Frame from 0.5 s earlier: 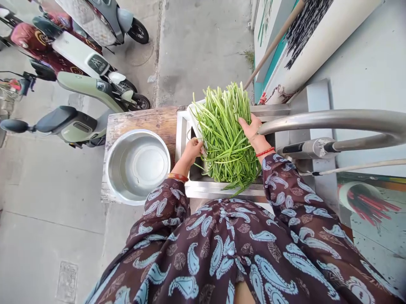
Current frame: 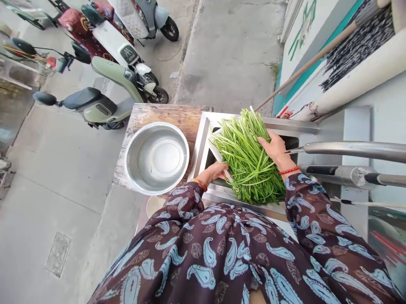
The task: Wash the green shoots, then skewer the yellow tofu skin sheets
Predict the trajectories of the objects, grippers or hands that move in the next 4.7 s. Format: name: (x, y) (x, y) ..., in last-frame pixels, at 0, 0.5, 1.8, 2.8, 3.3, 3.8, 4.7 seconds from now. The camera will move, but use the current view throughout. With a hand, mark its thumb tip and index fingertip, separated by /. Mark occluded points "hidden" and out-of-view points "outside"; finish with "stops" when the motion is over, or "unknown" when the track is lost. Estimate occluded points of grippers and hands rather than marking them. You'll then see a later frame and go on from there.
bunch of green shoots: (249, 159) (242, 155) (243, 156) (234, 154) (231, 152) (230, 152) (231, 136)
white rectangular tray: (241, 159) (234, 157) hidden (227, 155) (228, 153) (226, 147) (224, 135)
right hand: (257, 138)/(260, 133) (252, 135)/(255, 129) (224, 169)/(215, 162) (264, 157)/(260, 152) (234, 157)/(247, 140) (225, 162)/(242, 139) (225, 147)/(238, 120)

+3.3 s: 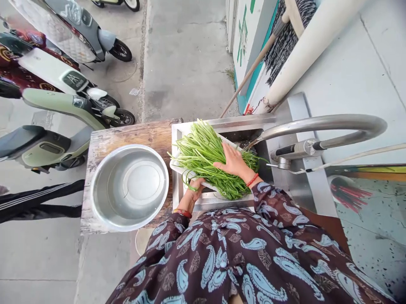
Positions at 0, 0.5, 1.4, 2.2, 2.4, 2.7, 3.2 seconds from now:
bunch of green shoots: (209, 159) (208, 158) (205, 144) stops
white rectangular tray: (207, 160) (204, 155) (198, 144) stops
right hand: (213, 162)/(220, 143) (206, 169)/(216, 143) (201, 155)/(206, 128) (200, 161)/(195, 143) (233, 159)/(227, 152) (245, 158)/(241, 150) (243, 161)/(238, 157)

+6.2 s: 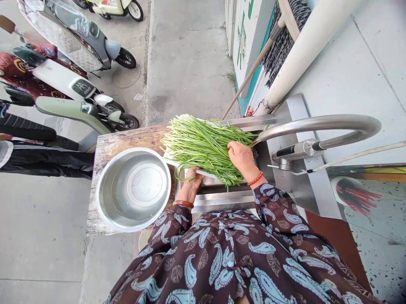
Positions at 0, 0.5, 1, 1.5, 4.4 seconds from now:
bunch of green shoots: (207, 149) (205, 149) (208, 148) (207, 148) (204, 160)
left hand: (200, 169)/(196, 166) (200, 168)/(197, 166) (200, 167)/(196, 164) (200, 167)/(197, 165) (198, 178)/(194, 174)
right hand: (233, 149)/(227, 149) (241, 148)/(234, 145) (255, 169)/(252, 168) (247, 146)/(244, 147) (207, 162)/(214, 142)

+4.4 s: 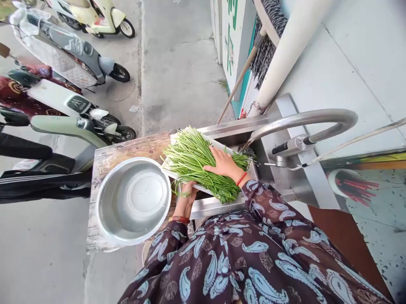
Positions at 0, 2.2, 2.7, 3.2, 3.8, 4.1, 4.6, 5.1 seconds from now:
bunch of green shoots: (203, 165) (216, 171) (216, 161) (217, 152) (213, 147) (212, 146) (215, 151) (218, 152)
white rectangular tray: (200, 165) hidden hidden (209, 157) (208, 146) (208, 144) (210, 150) (213, 151)
right hand: (206, 166)/(211, 146) (225, 172)/(225, 166) unknown

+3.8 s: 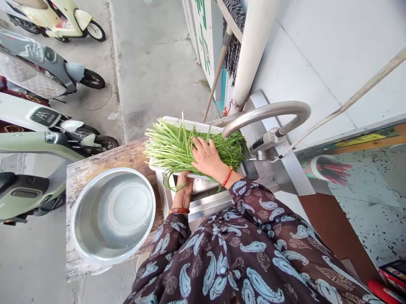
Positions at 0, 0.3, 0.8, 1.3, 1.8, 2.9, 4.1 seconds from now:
left hand: (191, 172)/(187, 165) (190, 170)/(186, 164) (193, 173)/(191, 171) (192, 173)/(190, 172) (185, 173)/(182, 171) stops
right hand: (193, 161)/(189, 148) (191, 167)/(191, 148) (205, 164)/(206, 156) (233, 167)/(230, 168) (242, 159)/(237, 158) (243, 159)/(240, 155) (244, 158)/(245, 160)

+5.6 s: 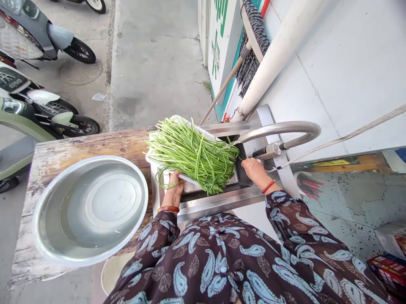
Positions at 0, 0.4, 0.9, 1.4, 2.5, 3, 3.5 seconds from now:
curved steel faucet spout: (288, 127) (289, 128) (293, 137) (287, 117) (290, 126) stops
right hand: (245, 165)/(243, 168) (246, 166)/(244, 168) (247, 168)/(245, 171) (243, 161)/(243, 164) (245, 163)/(244, 165) (245, 164)/(244, 165) (246, 158)/(242, 156)

